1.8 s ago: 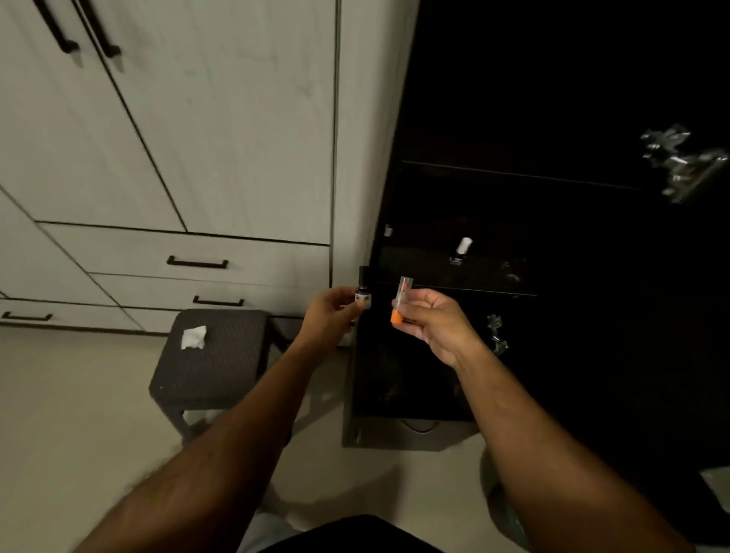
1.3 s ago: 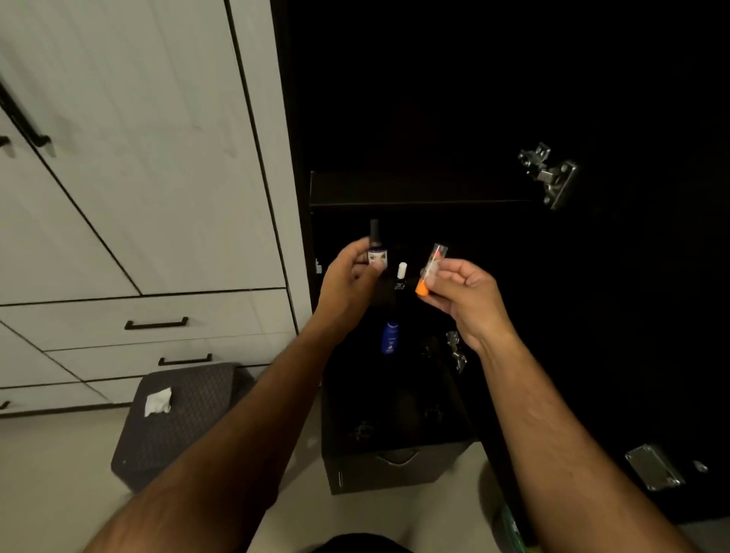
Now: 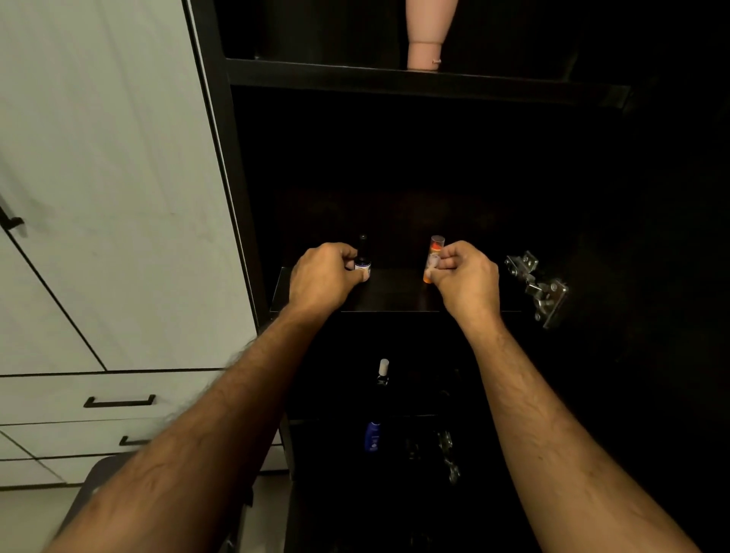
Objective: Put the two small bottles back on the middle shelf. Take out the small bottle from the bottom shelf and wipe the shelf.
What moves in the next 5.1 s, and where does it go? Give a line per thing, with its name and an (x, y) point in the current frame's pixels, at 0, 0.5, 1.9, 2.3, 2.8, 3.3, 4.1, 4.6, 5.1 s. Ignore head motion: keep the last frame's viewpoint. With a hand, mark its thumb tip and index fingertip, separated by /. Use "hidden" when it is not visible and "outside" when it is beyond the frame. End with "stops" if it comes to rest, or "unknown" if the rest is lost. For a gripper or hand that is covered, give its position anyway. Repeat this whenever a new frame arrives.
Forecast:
small nail polish bottle with white cap: (383, 372) (383, 372) (383, 372) (383, 372) (384, 371) (362, 398) (107, 532) (86, 508) (128, 504)
left hand: (366, 269)/(351, 244) (366, 270)/(351, 244) (373, 361)/(370, 348) (368, 381)/(367, 367) (374, 381)/(380, 373) (353, 412)/(356, 406) outside/(105, 543) (78, 523)/(85, 517) (112, 525)/(125, 515)
right hand: (430, 267)/(434, 260) (428, 270)/(431, 261) (420, 352)/(419, 354) (402, 385)/(402, 377) (387, 382)/(383, 373) (369, 411)/(366, 402) (116, 545)/(115, 534) (94, 513)/(92, 509) (136, 512)/(137, 511)

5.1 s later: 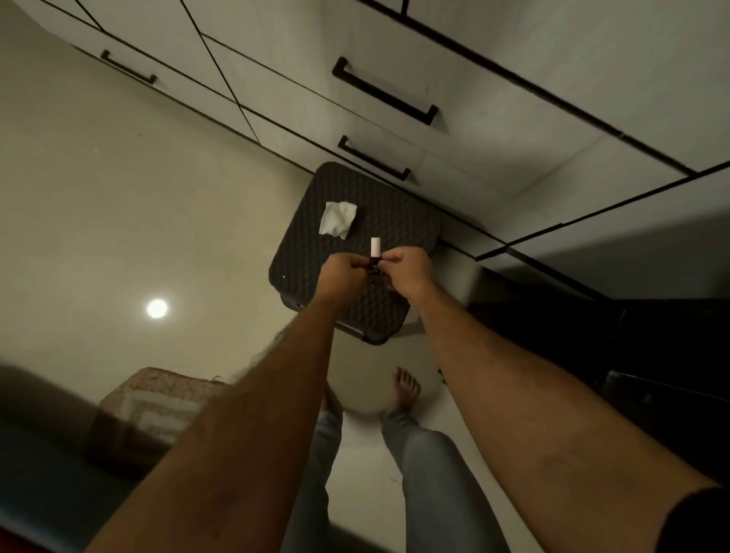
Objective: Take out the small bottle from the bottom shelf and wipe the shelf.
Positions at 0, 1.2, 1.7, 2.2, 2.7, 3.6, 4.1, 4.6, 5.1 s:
white tissue: (338, 219) (330, 231) (482, 270) outside outside outside outside outside outside
left hand: (361, 273)/(370, 265) (287, 265)/(296, 249) (347, 293)/(356, 268) outside outside outside outside outside outside
right hand: (380, 266)/(377, 262) (351, 214)/(357, 216) (510, 279)/(518, 256) outside outside outside outside outside outside

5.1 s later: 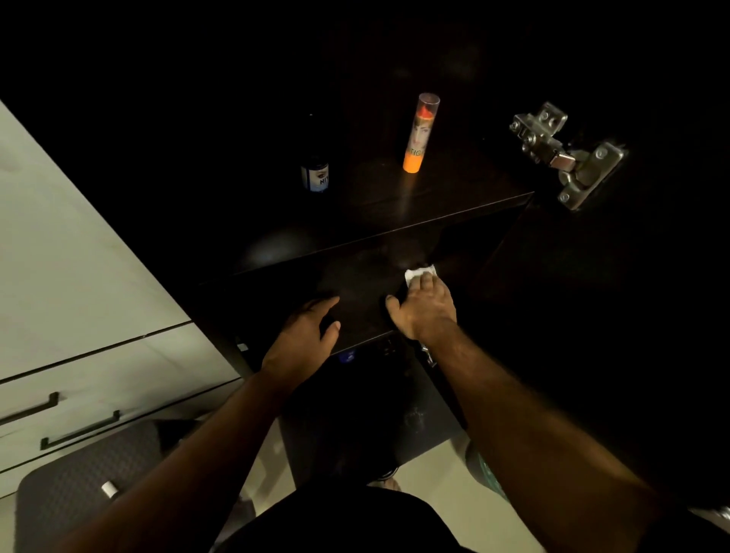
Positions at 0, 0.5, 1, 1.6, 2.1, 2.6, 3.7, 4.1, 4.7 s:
white tissue: (420, 275) (411, 272) (413, 273) (416, 302) (401, 310) (407, 303) (331, 324) (327, 326) (339, 341)
left hand: (337, 319)/(334, 291) (339, 322)/(334, 293) (339, 322)/(337, 294) (335, 337)/(335, 307) (333, 361)/(310, 316) (341, 390)/(306, 341) (306, 451)/(283, 391) (293, 452)/(261, 395) (290, 444)/(249, 398)
right hand: (389, 298)/(422, 277) (371, 297)/(406, 271) (366, 298)/(407, 272) (393, 331)/(418, 299) (391, 344)/(393, 306) (408, 363)/(398, 300) (320, 366)/(319, 320) (319, 375)/(315, 323) (372, 400)/(332, 340)

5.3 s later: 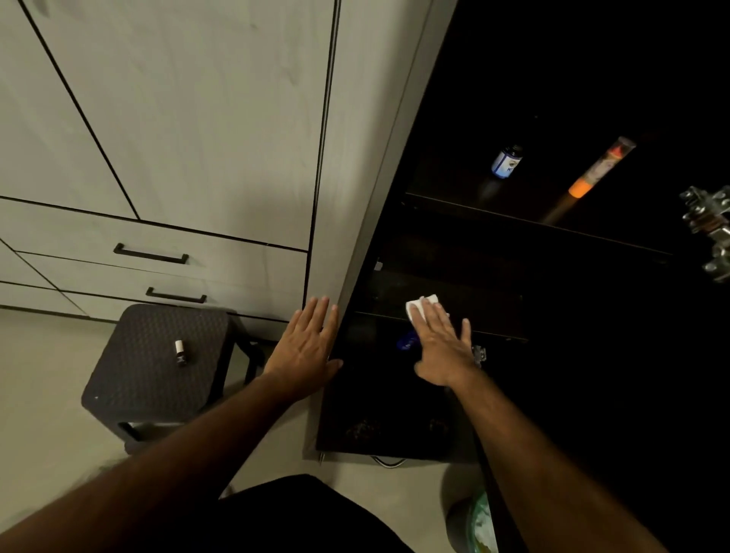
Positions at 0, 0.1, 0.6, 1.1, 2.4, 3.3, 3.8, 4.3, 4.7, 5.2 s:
white tissue: (422, 306) (425, 298) (423, 294) (378, 284) (423, 286) (502, 314) (507, 322) (582, 265) (579, 280) (529, 318)
left hand: (345, 355)/(333, 301) (342, 353)/(331, 299) (334, 342)/(329, 288) (345, 337)/(340, 284) (368, 362)/(353, 308) (432, 355)/(425, 301) (439, 344)/(436, 290) (452, 335)/(448, 283) (450, 341)/(449, 290) (432, 337)/(432, 285)
right hand: (423, 367)/(417, 303) (412, 354)/(416, 292) (406, 349)/(416, 286) (371, 342)/(366, 284) (428, 338)/(417, 279) (496, 354)/(499, 308) (496, 340)/(499, 317) (603, 282)/(593, 274) (542, 325)/(591, 279) (497, 347)/(525, 314)

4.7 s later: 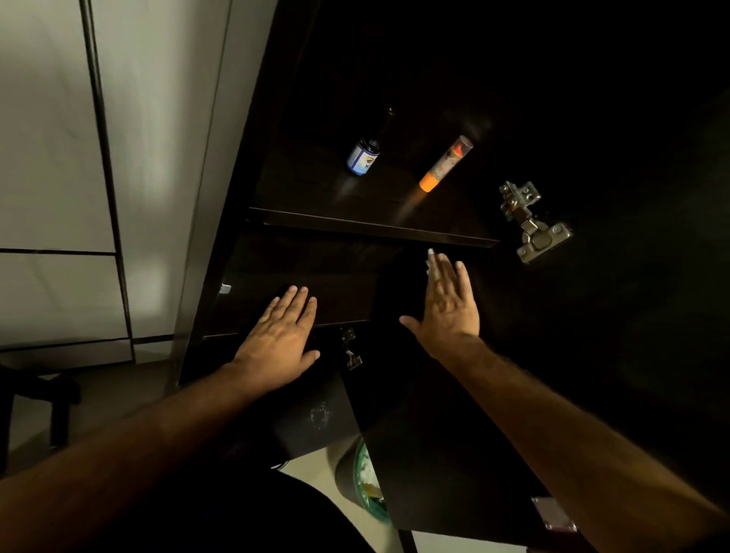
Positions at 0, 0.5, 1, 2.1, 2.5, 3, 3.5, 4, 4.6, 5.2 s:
white tissue: (429, 265) (390, 301) hidden hidden (381, 274) (379, 286) (377, 299) (398, 248) (380, 292) (433, 206)
left hand: (322, 344)/(313, 289) (302, 346)/(294, 288) (320, 357)/(315, 299) (316, 341)/(306, 285) (296, 339)/(285, 283) (301, 341)/(293, 284) (303, 353)/(299, 296) (306, 347)/(296, 289) (335, 333)/(323, 283) (335, 331)/(317, 280)
right hand: (403, 311)/(437, 262) (367, 336)/(387, 297) (416, 289)/(461, 248) (397, 271)/(424, 240) (383, 312)/(388, 279) (385, 313)/(380, 303) (380, 298)/(381, 301) (394, 249)/(398, 243) (379, 302)/(381, 291) (431, 222)/(443, 206)

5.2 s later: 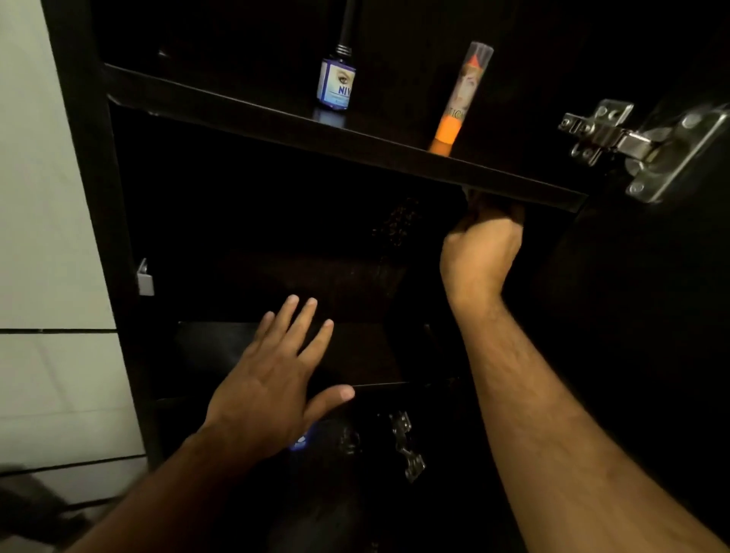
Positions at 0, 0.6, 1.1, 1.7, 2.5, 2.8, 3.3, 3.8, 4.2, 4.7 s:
white tissue: (472, 196) (469, 229) (405, 318) (387, 316) (392, 307) (425, 197) (368, 317) (405, 194) (363, 293) (360, 233)
left hand: (356, 388)/(330, 320) (358, 392)/(321, 329) (361, 393)/(323, 322) (365, 398)/(324, 319) (367, 399)/(324, 315) (365, 402)/(323, 313) (367, 401)/(324, 312) (366, 406)/(323, 310) (328, 435)/(284, 338) (310, 440)/(262, 340)
right hand: (475, 217)/(487, 195) (454, 261)/(460, 233) (426, 315)/(414, 316) (401, 314)/(394, 319) (397, 311)/(392, 316) (430, 221)/(433, 213) (379, 320)/(372, 319) (415, 233)/(406, 217) (380, 298)/(371, 294) (377, 251)/(367, 248)

